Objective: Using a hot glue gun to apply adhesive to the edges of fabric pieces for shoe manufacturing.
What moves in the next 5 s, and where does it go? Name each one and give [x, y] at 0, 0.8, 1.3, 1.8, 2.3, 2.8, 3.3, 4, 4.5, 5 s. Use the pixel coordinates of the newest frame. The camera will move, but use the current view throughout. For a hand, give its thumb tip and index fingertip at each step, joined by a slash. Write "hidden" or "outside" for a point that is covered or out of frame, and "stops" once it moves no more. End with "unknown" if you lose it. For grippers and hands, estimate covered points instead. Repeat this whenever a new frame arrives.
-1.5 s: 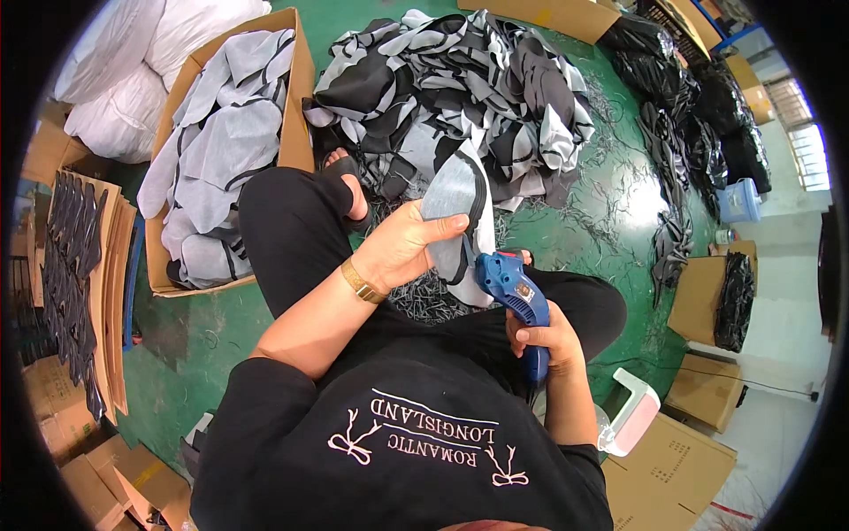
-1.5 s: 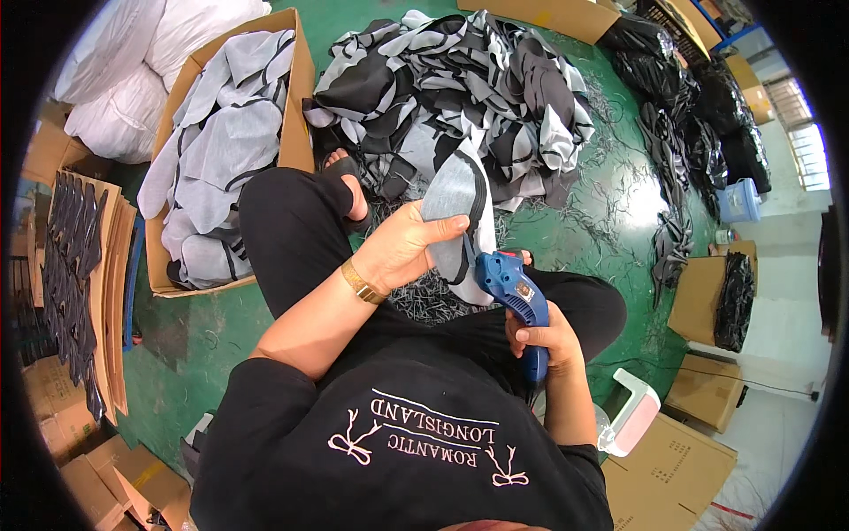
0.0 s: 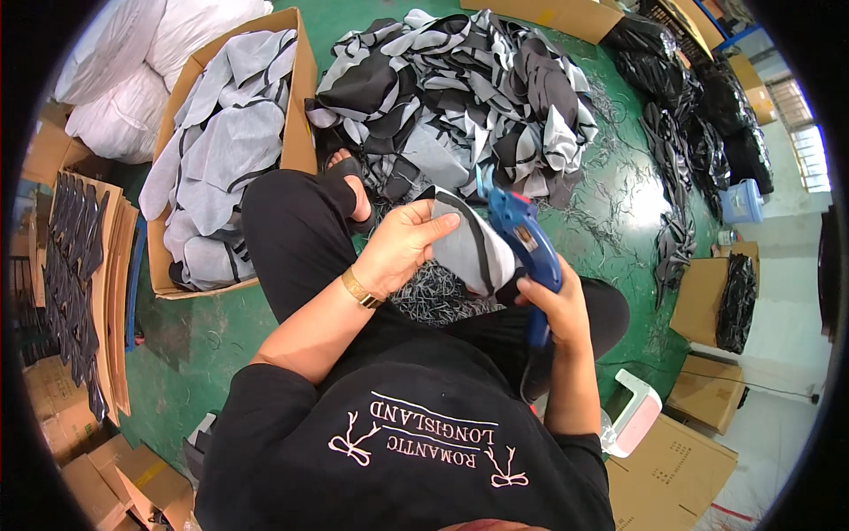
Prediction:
blue electric cutter tool: [527, 243] [519, 276] [521, 276] [518, 274] [525, 275] [518, 278] [539, 258] [579, 209] [592, 200] [590, 204]
grey fabric shoe upper with black trim: [471, 243] [447, 234] [446, 250] [438, 274] [441, 238] [439, 245] [438, 255] [168, 195] [174, 198] [174, 198]
grey fabric shoe upper with black trim: [438, 154] [438, 154] [438, 154] [438, 154] [438, 154] [438, 154] [438, 154] [438, 154] [438, 154] [435, 173]
left hand: [453, 219]/[462, 217] [449, 219]/[453, 207] [449, 237]/[448, 233] [444, 253]/[425, 253] [448, 214]/[453, 218] [447, 214]/[445, 224] [444, 219]/[423, 234] [200, 162]/[197, 152] [439, 166]/[434, 161] [421, 158]/[420, 157]
right hand: [519, 284]/[526, 259] [520, 318]/[518, 285] [526, 318]/[523, 286] [523, 313]/[523, 280] [525, 313]/[526, 288] [519, 317]/[520, 292] [537, 298]/[533, 272] [572, 243]/[564, 229] [592, 221]/[579, 217] [588, 215]/[579, 219]

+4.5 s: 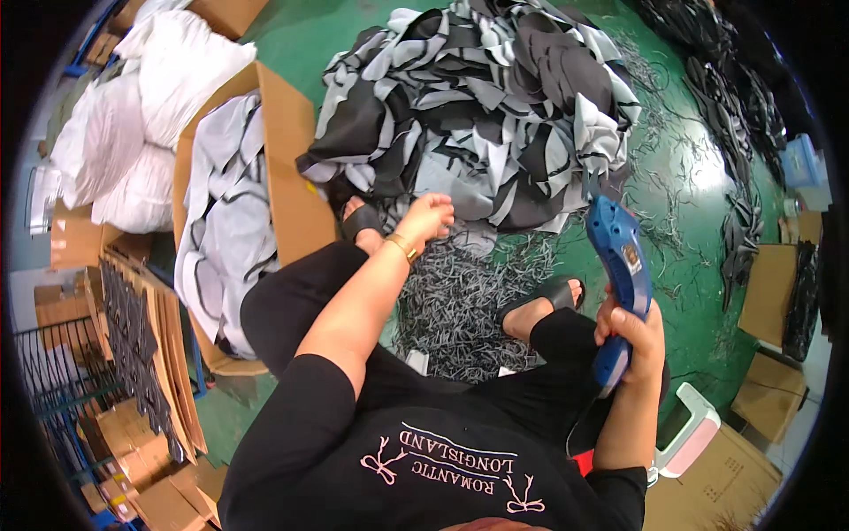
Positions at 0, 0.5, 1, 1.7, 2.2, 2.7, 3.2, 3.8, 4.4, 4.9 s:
blue electric cutter tool: [625, 268] [625, 265] [624, 272] [509, 309] [520, 315] [477, 321] [524, 379] stops
grey fabric shoe upper with black trim: [451, 183] [461, 195] [483, 247] [456, 390] [455, 360] [437, 347] [389, 300] [387, 301] [388, 307] [395, 315]
left hand: [450, 207]/[447, 199] [439, 186]/[439, 184] [465, 263]/[456, 261] [431, 371]/[472, 361] [428, 336]/[449, 320] [450, 354]/[464, 332] [411, 314]/[414, 290] [420, 322]/[417, 296] [417, 327]/[418, 306] [421, 336]/[429, 328]
right hand: [617, 311]/[608, 286] [615, 298]/[611, 283] [611, 318]/[607, 291] [500, 362]/[509, 314] [506, 360]/[522, 322] [472, 371]/[496, 333] [517, 421]/[531, 388] [517, 418]/[527, 385] [517, 419]/[526, 385] [516, 422]/[521, 388]

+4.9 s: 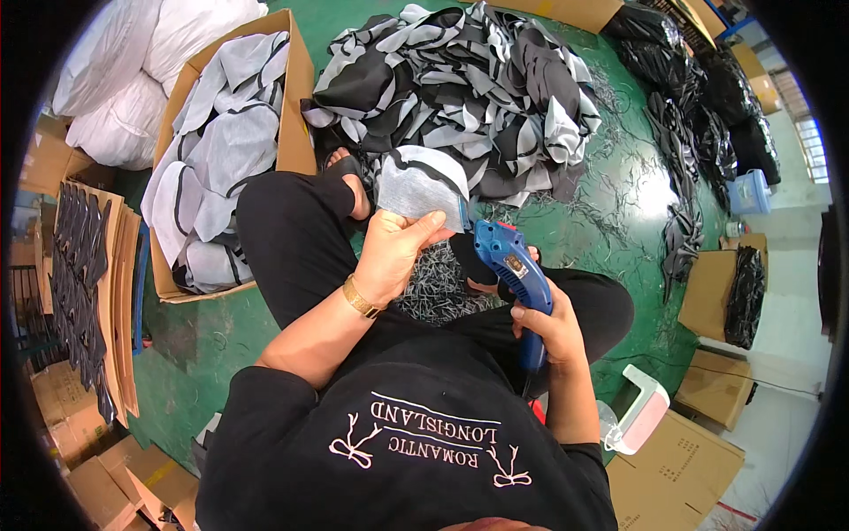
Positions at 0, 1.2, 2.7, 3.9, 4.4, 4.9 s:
blue electric cutter tool: [519, 269] [519, 282] [530, 252] [531, 255] [508, 214] [533, 272]
grey fabric shoe upper with black trim: [423, 187] [435, 187] [453, 215] [459, 229] [472, 263] [462, 220]
left hand: [441, 211]/[447, 207] [443, 201]/[442, 188] [453, 211]/[454, 187] [459, 238]/[467, 214] [488, 254]/[500, 235] [460, 199]/[471, 186]
right hand: [516, 312]/[514, 286] [517, 324]/[521, 294] [522, 298]/[528, 270] [526, 305]/[521, 280] [492, 264]/[518, 233] [531, 321]/[519, 292]

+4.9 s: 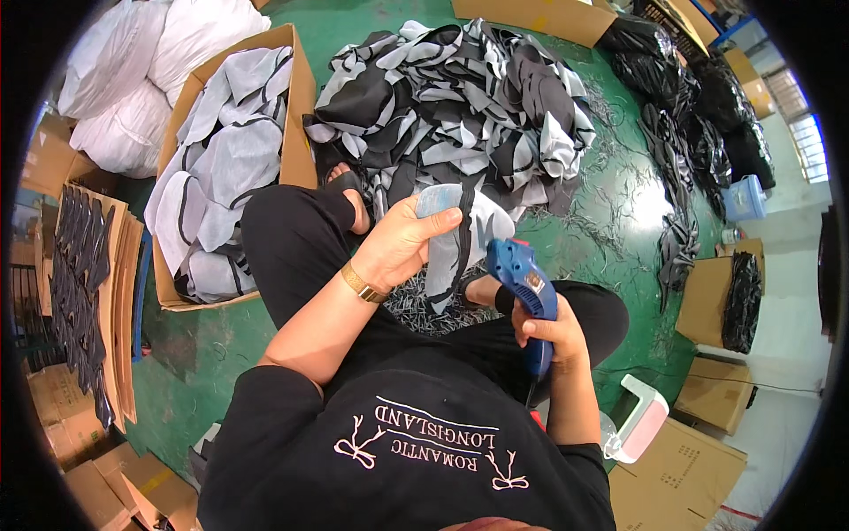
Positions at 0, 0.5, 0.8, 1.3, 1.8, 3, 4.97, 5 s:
blue electric cutter tool: [528, 281] [519, 292] [527, 272] [528, 290] [524, 300] [532, 293] [522, 291] [522, 291]
left hand: [457, 212]/[468, 199] [463, 219]/[476, 206] [464, 223]/[475, 212] [463, 222]/[468, 205] [469, 230]/[474, 211] [460, 223]/[471, 212] [448, 217]/[456, 206] [448, 218]/[456, 206]
right hand: [527, 329]/[515, 301] [521, 338]/[511, 313] [524, 322]/[514, 301] [528, 334]/[519, 312] [525, 346]/[516, 323] [532, 338]/[522, 315] unknown

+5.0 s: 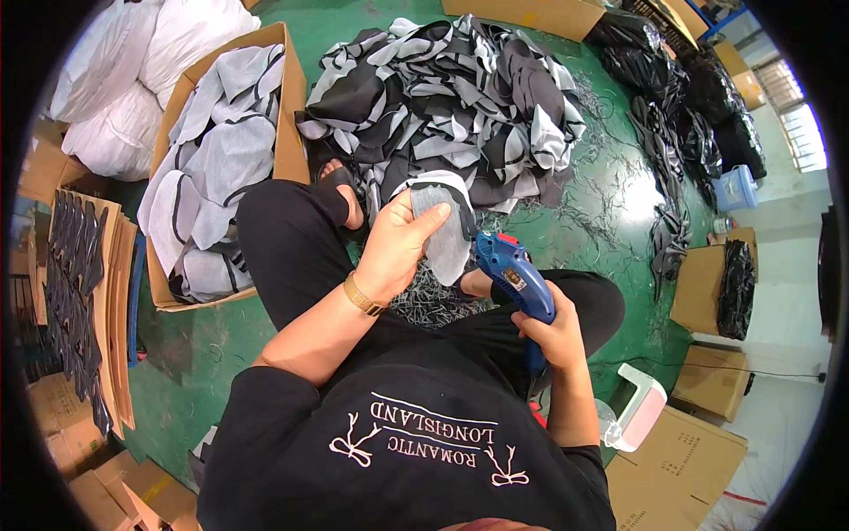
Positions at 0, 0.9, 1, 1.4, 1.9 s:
left hand: [445, 207]/[453, 195] [453, 218]/[456, 206] [452, 221]/[456, 208] [451, 234]/[453, 223] [441, 261]/[448, 250]

